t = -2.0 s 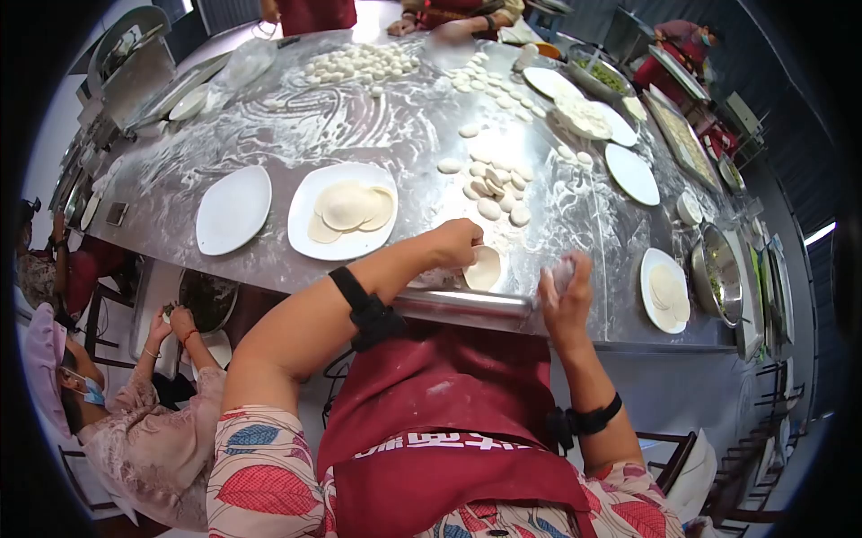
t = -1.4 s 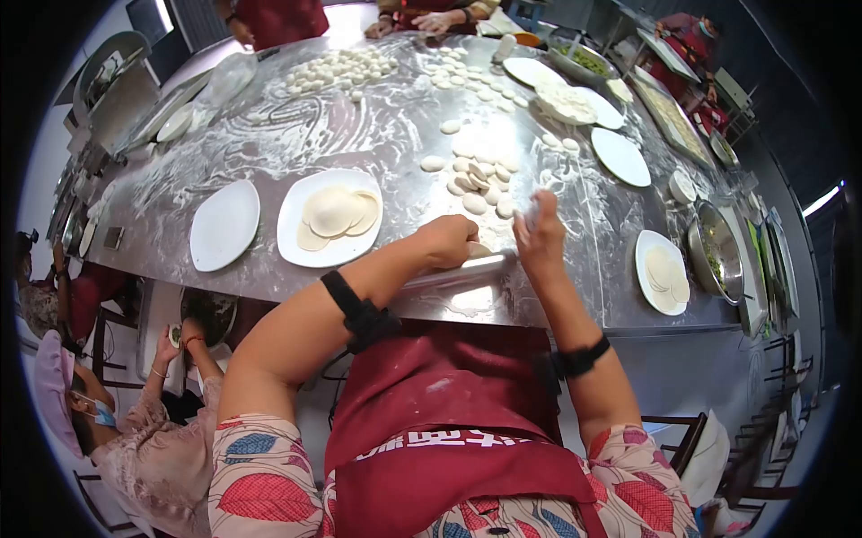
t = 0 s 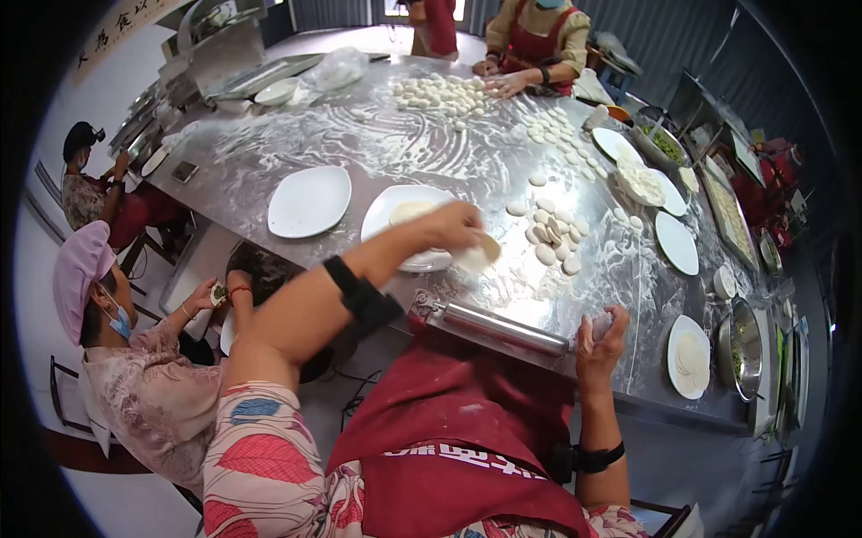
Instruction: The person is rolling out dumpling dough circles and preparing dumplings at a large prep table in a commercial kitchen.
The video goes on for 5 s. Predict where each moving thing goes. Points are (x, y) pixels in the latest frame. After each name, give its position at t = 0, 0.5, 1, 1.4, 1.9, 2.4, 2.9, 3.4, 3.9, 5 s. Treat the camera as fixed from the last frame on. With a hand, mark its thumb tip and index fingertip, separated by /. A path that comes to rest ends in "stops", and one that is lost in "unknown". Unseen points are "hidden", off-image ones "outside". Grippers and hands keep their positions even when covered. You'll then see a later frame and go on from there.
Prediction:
steel dough roller with handle: (501, 330) (508, 328) (508, 333) (511, 331) (515, 324) (512, 332) (517, 314) (522, 307) (522, 311) (512, 340)
round dough wrapper: (478, 252) (422, 232) stops
round dough wrapper: hidden hidden hidden (520, 301) (524, 306) (527, 309) (532, 302) (539, 294) hidden (530, 314)
left hand: (474, 246)/(476, 237) (518, 225)/(519, 212) (552, 225)/(550, 219) (519, 292)/(519, 288) (523, 291)/(524, 288) (525, 296)/(528, 292) (527, 298)/(529, 294) (532, 290)/(530, 287) (537, 297)/(531, 292) (525, 304)/(525, 300)
right hand: (588, 321)/(606, 310) (590, 317)/(609, 307) (587, 321)/(607, 312) (592, 315)/(601, 313) (593, 296)/(601, 294) (587, 310)/(604, 303) (589, 283)/(605, 272) (583, 274)/(600, 258) (589, 272)/(593, 279) (590, 312)/(590, 328)

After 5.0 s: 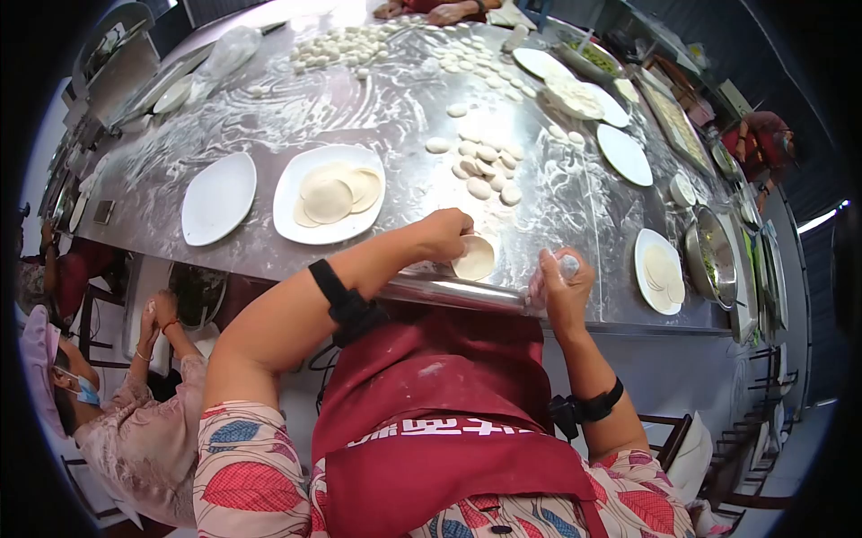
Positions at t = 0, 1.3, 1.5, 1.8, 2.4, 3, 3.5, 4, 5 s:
steel dough roller with handle: (458, 292) (446, 291) (448, 288) (454, 288) (459, 291) (466, 274) (462, 259) (459, 262) (461, 290)
round dough wrapper: (473, 257) (336, 188) (321, 169) stops
round dough wrapper: hidden hidden hidden hidden (471, 256) hidden hidden (482, 242) (481, 253)
left hand: (464, 248)/(465, 243) (350, 161)/(348, 159) (353, 133)/(352, 123) (441, 153)/(448, 140) (476, 246)/(478, 237) (478, 252)/(476, 243) (470, 240)/(472, 231) (474, 240)/(473, 233) (468, 247)/(470, 244)
right hand: (540, 244)/(543, 262) (544, 252)/(548, 266) (543, 251)/(549, 263) (542, 253)/(549, 265) (541, 257)/(548, 270) (535, 219)/(545, 236) (525, 196)/(533, 210) (524, 202)/(535, 213) (539, 252)/(546, 265)

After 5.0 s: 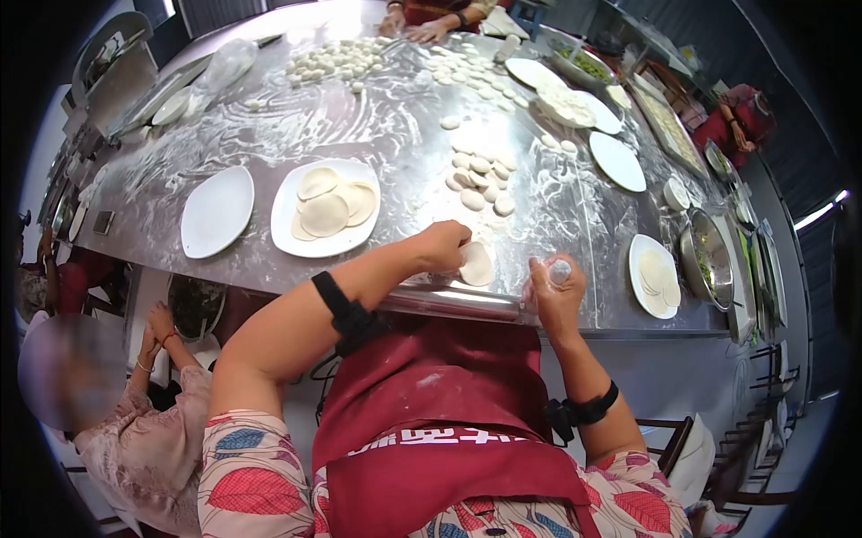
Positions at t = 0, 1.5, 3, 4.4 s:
steel dough roller with handle: (455, 300) (452, 295) (463, 299) (466, 277)
round dough wrapper: (475, 264) (467, 270) (325, 202) (325, 202)
left hand: (462, 257)/(464, 254) (466, 263)/(460, 259) (475, 216)/(480, 196) (476, 261)/(471, 252)
right hand: (531, 261)/(539, 273) (529, 256)/(538, 268) (530, 261)/(540, 273) (524, 227)/(535, 241)

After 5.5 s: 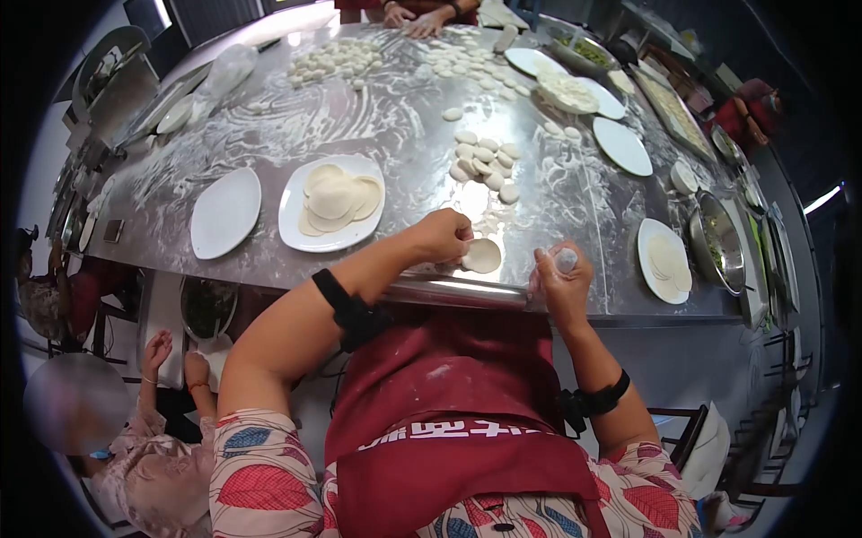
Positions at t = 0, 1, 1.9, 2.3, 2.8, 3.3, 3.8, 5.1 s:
steel dough roller with handle: (461, 291) (463, 274) (463, 287) (466, 287) (447, 288) (473, 287) (469, 278) (466, 267)
round dough wrapper: (481, 256) (481, 250) (474, 254) (482, 254) (338, 202) stops
round dough wrapper: (508, 194) (508, 194) (508, 194) (508, 194) (508, 194) (492, 223) (475, 256) (485, 252)
left hand: (467, 248)/(466, 245) (480, 246)/(471, 246) (471, 240)/(469, 239) (476, 248)/(471, 238) (364, 156)/(362, 138) (515, 206)/(516, 201) (474, 245)/(475, 236) (474, 249)/(472, 244)
right hand: (535, 250)/(546, 263) (533, 222)/(544, 235) (534, 242)/(543, 249) (537, 239)/(546, 248) (537, 244)/(546, 254) (535, 251)/(547, 263) (534, 231)/(545, 246) (530, 210)/(539, 221)

